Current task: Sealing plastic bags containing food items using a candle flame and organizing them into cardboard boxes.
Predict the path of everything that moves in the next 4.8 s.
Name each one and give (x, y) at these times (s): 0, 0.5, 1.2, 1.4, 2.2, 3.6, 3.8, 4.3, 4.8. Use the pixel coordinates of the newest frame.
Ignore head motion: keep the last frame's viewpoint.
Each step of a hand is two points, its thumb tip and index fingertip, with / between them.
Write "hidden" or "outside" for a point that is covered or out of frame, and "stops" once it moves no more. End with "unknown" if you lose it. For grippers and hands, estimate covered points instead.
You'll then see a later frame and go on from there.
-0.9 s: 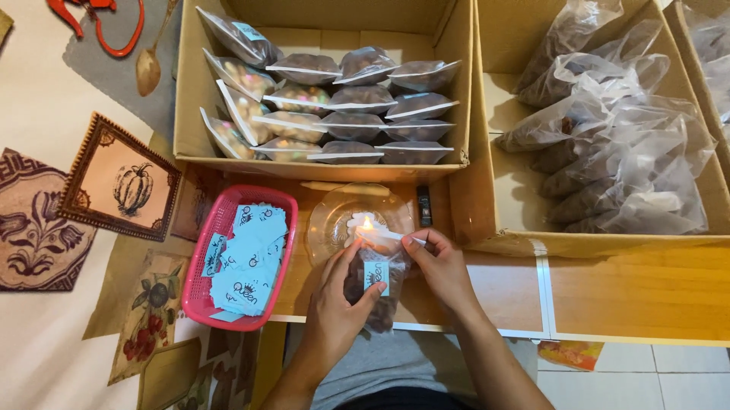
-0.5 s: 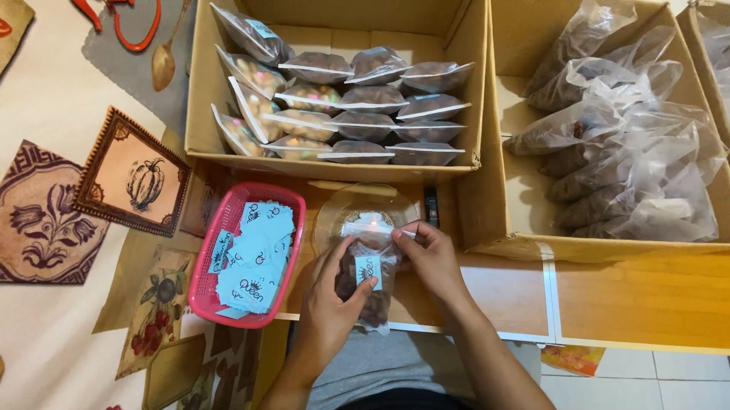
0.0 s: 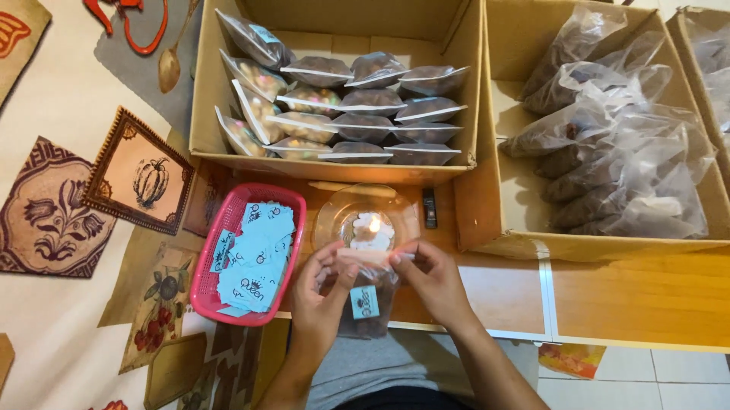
clear plastic bag of dark brown snacks with a blue label: (365, 296) (435, 333) (525, 354) (527, 355) (503, 354) (375, 313) (365, 288) (361, 276) (376, 277)
left hand: (355, 268)/(343, 244) (434, 311)/(433, 313) (511, 335)/(508, 333) (506, 329)/(498, 332) (479, 327)/(477, 334) (352, 286)/(339, 246) (365, 284)/(333, 239) (358, 265)/(336, 228) (375, 269)/(356, 231)
right hand: (392, 258)/(392, 263) (443, 315)/(444, 312) (536, 345)/(542, 347) (563, 347)/(549, 346) (558, 352)/(533, 304) (407, 260)/(410, 269) (396, 241)/(398, 250) (396, 234)/(392, 237) (414, 238)/(412, 244)

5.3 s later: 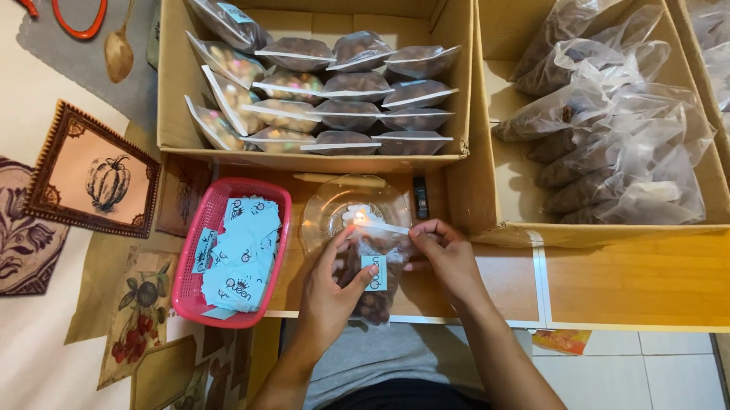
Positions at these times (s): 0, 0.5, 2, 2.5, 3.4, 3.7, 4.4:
clear plastic bag of dark brown snacks with a blue label: (373, 274) (356, 272) (390, 341) (379, 344) (391, 349) (417, 346) (399, 378)
left hand: (374, 268)/(352, 227) (354, 263)/(330, 226) (375, 321)/(381, 314) (342, 321)/(356, 317) (366, 337)/(315, 265) (315, 322)/(344, 284) (418, 306)/(428, 307)
right hand: (413, 232)/(411, 238) (389, 225)/(389, 229) (403, 330)/(403, 322) (422, 325)/(416, 323) (434, 333)/(421, 334) (452, 327)/(447, 327) (505, 352)/(432, 365)

